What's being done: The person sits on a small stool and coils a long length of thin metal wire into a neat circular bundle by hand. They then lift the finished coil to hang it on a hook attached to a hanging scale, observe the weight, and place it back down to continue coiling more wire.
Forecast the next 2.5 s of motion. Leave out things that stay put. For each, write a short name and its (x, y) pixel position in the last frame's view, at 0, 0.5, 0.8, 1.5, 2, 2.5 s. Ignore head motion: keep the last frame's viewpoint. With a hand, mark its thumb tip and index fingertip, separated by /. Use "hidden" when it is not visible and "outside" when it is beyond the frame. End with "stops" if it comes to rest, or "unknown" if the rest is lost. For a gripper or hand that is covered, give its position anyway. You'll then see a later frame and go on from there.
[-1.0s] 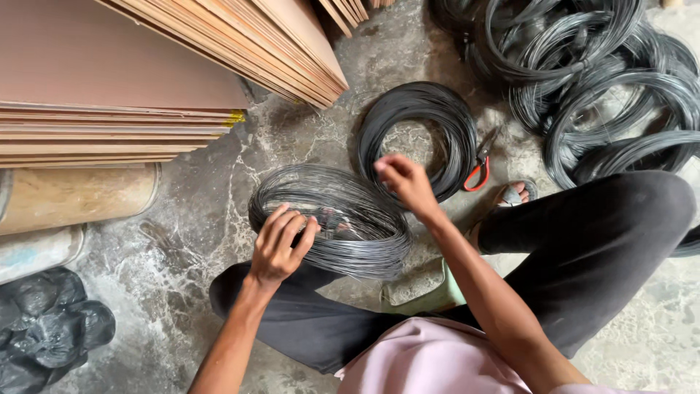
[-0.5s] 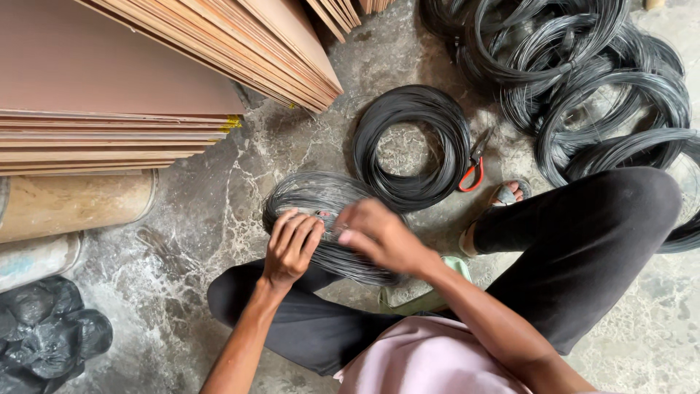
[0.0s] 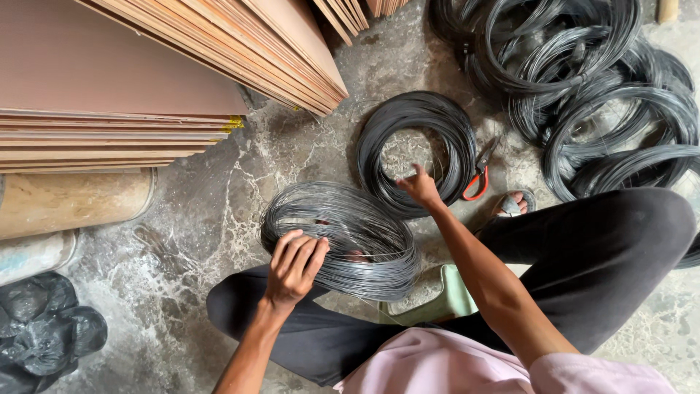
silver-gray wire coil: (339, 241) (334, 241) (341, 243) (339, 204) (342, 205) (332, 235)
left hand: (327, 243)/(327, 240) (329, 240)/(329, 228) (331, 244)/(325, 238) (328, 221)/(338, 219) (333, 219)/(339, 217) (326, 234)/(339, 224)
right hand: (396, 179)/(408, 166) (357, 232)/(350, 230) (367, 232)/(367, 216) (398, 154)/(417, 137) (384, 148)/(390, 158) (348, 223)/(348, 223)

